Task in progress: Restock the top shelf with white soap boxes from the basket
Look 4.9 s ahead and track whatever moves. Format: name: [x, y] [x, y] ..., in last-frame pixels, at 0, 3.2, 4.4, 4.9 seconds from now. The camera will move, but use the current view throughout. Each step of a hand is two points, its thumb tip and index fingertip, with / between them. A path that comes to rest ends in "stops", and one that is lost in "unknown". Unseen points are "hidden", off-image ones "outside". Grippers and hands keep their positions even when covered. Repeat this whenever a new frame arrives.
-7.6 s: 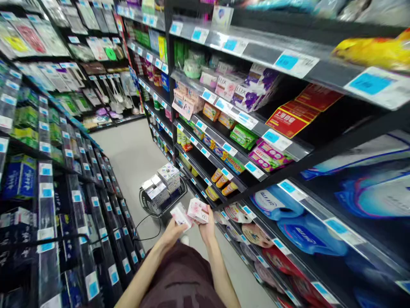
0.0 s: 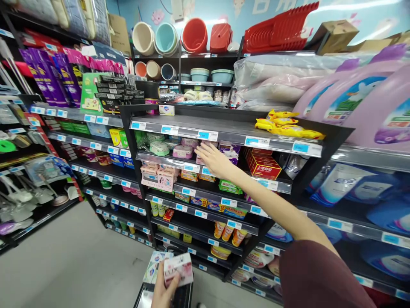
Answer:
pink LUX soap box: [178, 269] [192, 149] hidden hidden
left hand: [175, 264]/[169, 254] [195, 153]/[193, 148] outside outside

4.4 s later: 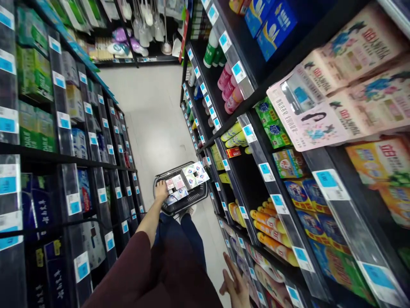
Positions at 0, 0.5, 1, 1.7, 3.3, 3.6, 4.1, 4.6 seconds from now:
pink LUX soap box: [169, 185] [168, 188] [168, 199] [264, 273] hidden hidden hidden hidden
left hand: [167, 189]/[166, 182] [170, 195]/[165, 187] [179, 208]/[172, 201] [263, 283]/[260, 261] unknown

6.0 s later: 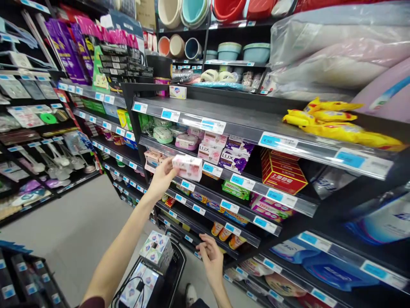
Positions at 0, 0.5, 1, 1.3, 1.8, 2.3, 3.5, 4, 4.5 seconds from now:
pink LUX soap box: [188, 167] [209, 137] [214, 140] [214, 142] [212, 138] stops
white Safeguard soap box: hidden hidden hidden hidden hidden [168, 248] [168, 248] [169, 250] outside
left hand: [182, 168]/[179, 159] [205, 135]/[200, 131] [215, 142]/[209, 139] [215, 143]/[210, 142] [177, 176]/[177, 169] outside/[126, 307] outside [147, 303]/[147, 299] [146, 296]/[146, 299]
right hand: [202, 243]/[201, 240] [206, 252]/[202, 253] [204, 249]/[202, 251] [204, 252]/[203, 254] [200, 262]/[200, 263] [155, 261]/[158, 250] [167, 248]/[157, 248] [168, 251]/[161, 247] [151, 260]/[150, 251]

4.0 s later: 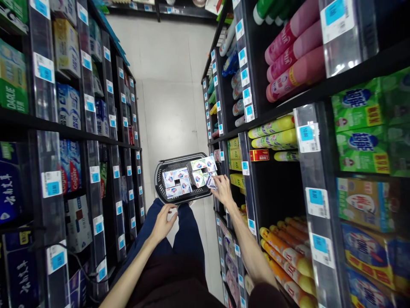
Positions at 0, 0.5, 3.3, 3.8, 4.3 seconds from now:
white Safeguard soap box: [212, 181] [178, 213] hidden hidden hidden
right hand: [213, 188]/[211, 177] [200, 186]/[203, 175] unknown

